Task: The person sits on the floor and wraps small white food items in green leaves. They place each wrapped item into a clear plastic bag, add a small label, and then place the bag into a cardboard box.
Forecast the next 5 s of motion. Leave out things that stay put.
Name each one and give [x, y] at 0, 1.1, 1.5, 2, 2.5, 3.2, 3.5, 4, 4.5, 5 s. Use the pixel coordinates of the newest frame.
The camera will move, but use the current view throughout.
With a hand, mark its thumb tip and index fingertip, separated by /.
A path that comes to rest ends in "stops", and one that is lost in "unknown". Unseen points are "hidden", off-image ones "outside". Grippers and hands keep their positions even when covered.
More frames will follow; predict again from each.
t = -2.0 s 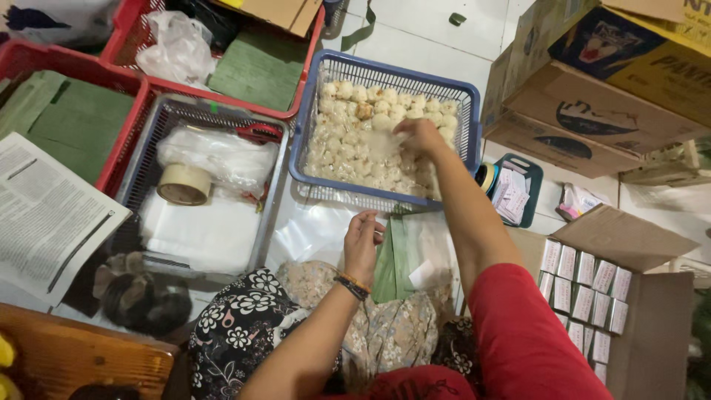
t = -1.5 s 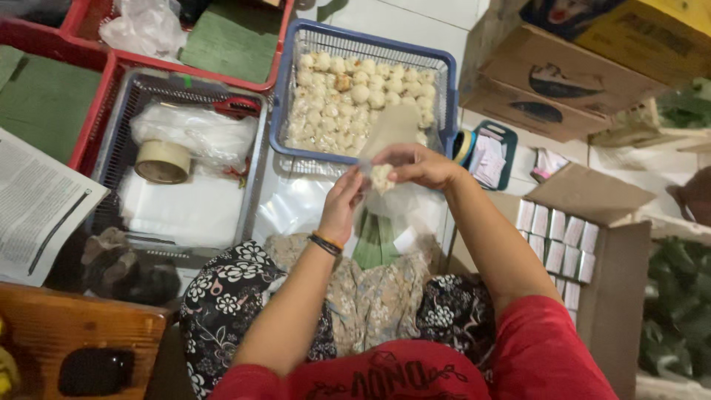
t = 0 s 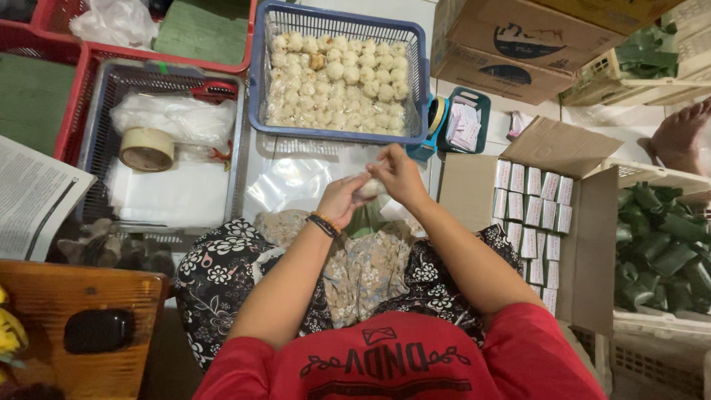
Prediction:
white food ball: [372, 187] [360, 178] [360, 169] [393, 145] [380, 155] [355, 170] [345, 168] hidden hidden hidden
clear plastic wrapping sheet: [372, 186] [359, 175] [359, 167] [391, 144] [379, 153] [354, 173] [346, 168] hidden hidden hidden
green banana leaf wrapper: [364, 219] [364, 219] [364, 219] [365, 194] [358, 182] [358, 175] [347, 173] [352, 161] stops
left hand: [360, 172]/[372, 174] [363, 185]/[349, 148] [347, 158]/[350, 156] [373, 191]/[357, 192] [353, 163]/[348, 161] [359, 160]/[357, 153] [345, 157]/[345, 150] [337, 161]/[346, 161] [338, 174]/[341, 172] [339, 163]/[347, 164]
right hand: [369, 167]/[380, 157] [369, 182]/[368, 174] [365, 180]/[367, 163] [393, 151]/[392, 141] [383, 161]/[383, 150] [359, 177]/[364, 160] [361, 192]/[349, 178] [354, 175]/[360, 179] [348, 202]/[346, 177] [353, 179]/[352, 169]

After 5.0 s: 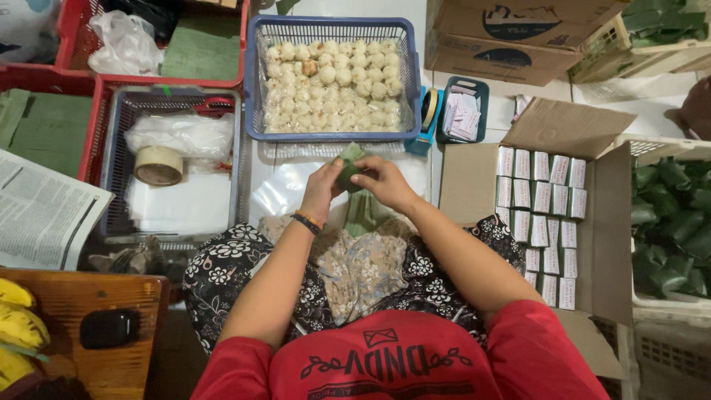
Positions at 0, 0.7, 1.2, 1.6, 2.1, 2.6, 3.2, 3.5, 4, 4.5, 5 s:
green banana leaf wrapper: [350, 167] [358, 170] [369, 159] [367, 161] [359, 163] [352, 150] [347, 158] [347, 159] [345, 165] [341, 160] [322, 157]
clear plastic bag: [280, 187] [280, 187] [280, 187] [310, 180] [298, 170] [289, 157] [345, 162] [348, 161] [345, 165] [344, 159] [337, 151]
left hand: [338, 165]/[347, 165] [334, 156]/[340, 160] [310, 168]/[289, 146] [302, 156]/[299, 156] [293, 145]/[286, 147] [273, 111]/[272, 120] [345, 160]/[331, 146] [342, 164]/[329, 149] [340, 167]/[330, 150] [340, 166]/[335, 145] [318, 162]/[309, 142]
right hand: [354, 179]/[352, 169] [366, 169]/[360, 164] [372, 161]/[369, 155] [370, 164]/[368, 159] [360, 163]/[358, 160] [357, 149]/[351, 145] [353, 160]/[349, 157] [350, 164]/[348, 156] [349, 169]/[346, 161] [350, 164]/[345, 158] [396, 205]/[387, 195]

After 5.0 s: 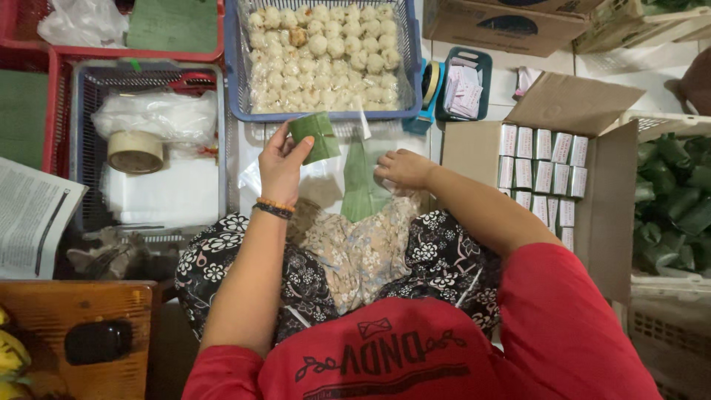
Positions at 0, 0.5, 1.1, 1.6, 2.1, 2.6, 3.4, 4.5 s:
green banana leaf wrapper: [314, 137] [315, 136] [315, 141] [317, 141] [318, 143] [325, 145] [336, 140] [333, 145]
small printed paper label: hidden [392, 182] [392, 182] [394, 177] [396, 172] [401, 153] [352, 137] [336, 143]
clear plastic wrapping sheet: [389, 156] [367, 156] [364, 161] [367, 159] [367, 172] stops
left hand: [309, 141]/[298, 119] [309, 140]/[298, 119] [310, 143]/[300, 123] [311, 146]/[302, 125] [313, 147]/[304, 126] [320, 148]/[308, 129] [330, 146]/[312, 120] [340, 151]/[339, 133]
right hand: [390, 184]/[381, 173] [383, 162]/[369, 138] [385, 169]/[383, 167] [403, 192]/[379, 170] [380, 164]/[384, 161] [389, 147]/[388, 146] [358, 131]/[360, 108] [348, 153]/[348, 145]

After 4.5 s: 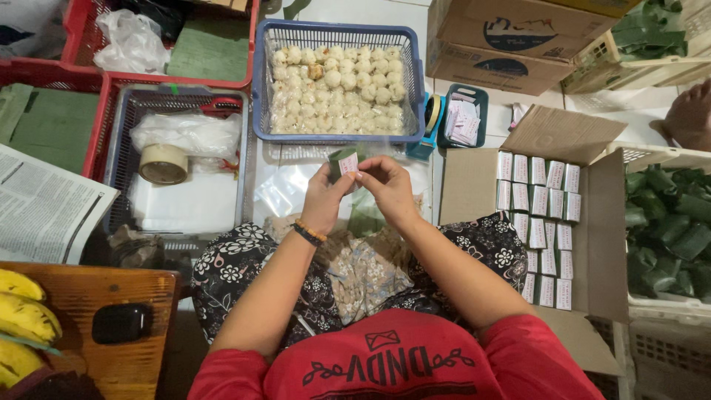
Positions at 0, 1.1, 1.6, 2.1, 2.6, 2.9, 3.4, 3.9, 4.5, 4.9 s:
green banana leaf wrapper: [345, 168] [350, 164] [346, 178] [361, 183] [358, 183] [356, 184] [355, 183] [354, 178] [348, 172] [348, 170]
clear plastic bag: [350, 167] [350, 164] [346, 178] [361, 183] [358, 183] [356, 184] [355, 183] [354, 178] [348, 172] [348, 170]
left hand: [352, 173]/[351, 158] [345, 175]/[340, 149] [343, 171]/[339, 166] [368, 182]/[356, 175] [364, 183]/[351, 176] [363, 184]/[350, 178] [360, 183]/[348, 176] [359, 178]/[348, 171] [353, 173]/[341, 166] [350, 171]/[340, 162]
right hand: [359, 175]/[360, 168] [361, 171]/[364, 155] [361, 187]/[359, 178] [390, 155]/[380, 148] [444, 119]/[444, 121] [427, 126]/[425, 129] [420, 142]/[423, 151] [427, 141]/[430, 148] [417, 130]/[419, 138] [368, 172]/[367, 174]

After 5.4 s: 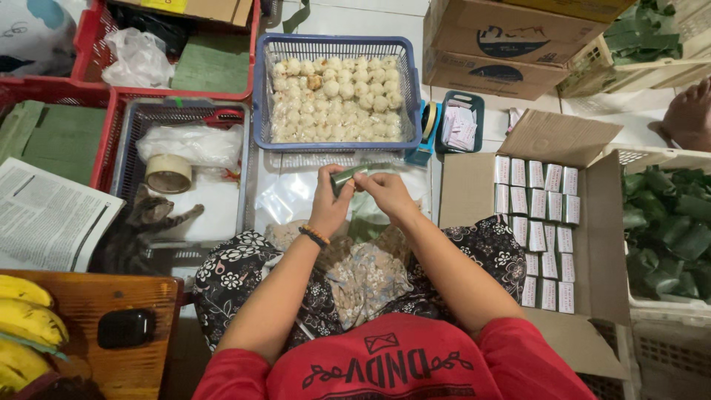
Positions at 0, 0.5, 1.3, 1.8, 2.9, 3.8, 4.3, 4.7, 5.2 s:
green banana leaf wrapper: [349, 179] [346, 185] [386, 210] [558, 230] hidden hidden hidden hidden hidden
clear plastic bag: [349, 179] [346, 185] [386, 210] [558, 230] hidden hidden hidden hidden hidden
clear plastic wrapping sheet: [384, 196] [384, 196] [384, 196] [384, 196] [384, 196] [381, 194] [370, 191] [358, 191] [375, 99]
left hand: [351, 183]/[339, 170] [349, 185]/[347, 178] [377, 229]/[383, 177] [376, 254]/[380, 200] [352, 232]/[350, 212] [370, 188]/[372, 181] [359, 190]/[343, 162] [343, 170]/[345, 168] [314, 172]/[319, 169]
right hand: [359, 177]/[359, 188] [361, 184]/[356, 169] [394, 228]/[396, 212] [558, 231]/[572, 212] [422, 205]/[420, 183] [382, 160]/[377, 147] [366, 181]/[365, 182] [369, 192]/[361, 187] [395, 74]/[392, 68]

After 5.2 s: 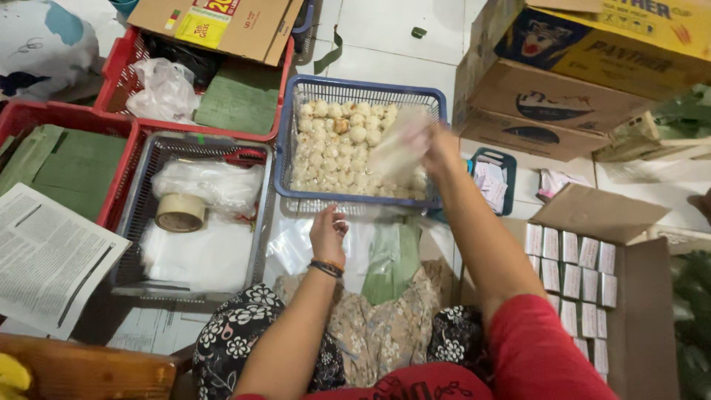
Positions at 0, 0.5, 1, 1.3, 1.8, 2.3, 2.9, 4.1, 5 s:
clear plastic wrapping sheet: [400, 144] [337, 132] [348, 138] [372, 209] [389, 235] [375, 240] [386, 249] [376, 226] [440, 201]
white food ball with brown spot: [341, 126] [343, 135] [345, 145] [362, 193] [374, 222] [376, 230] [383, 245] [375, 225] [433, 197]
left hand: [330, 209]/[334, 207] [352, 222]/[357, 221] [341, 204]/[343, 201] [341, 194]/[348, 191] [366, 213]/[377, 203] [371, 215]/[379, 211] [377, 232]/[386, 227] [381, 232]/[366, 200] [382, 252]/[367, 221]
right hand: [422, 120]/[420, 114] [333, 133]/[321, 116] [346, 136]/[341, 128] [374, 186]/[360, 180] [381, 214]/[392, 187] [384, 248]/[381, 237] [399, 231]/[408, 207] [388, 240]/[387, 226] [431, 205]/[433, 193]

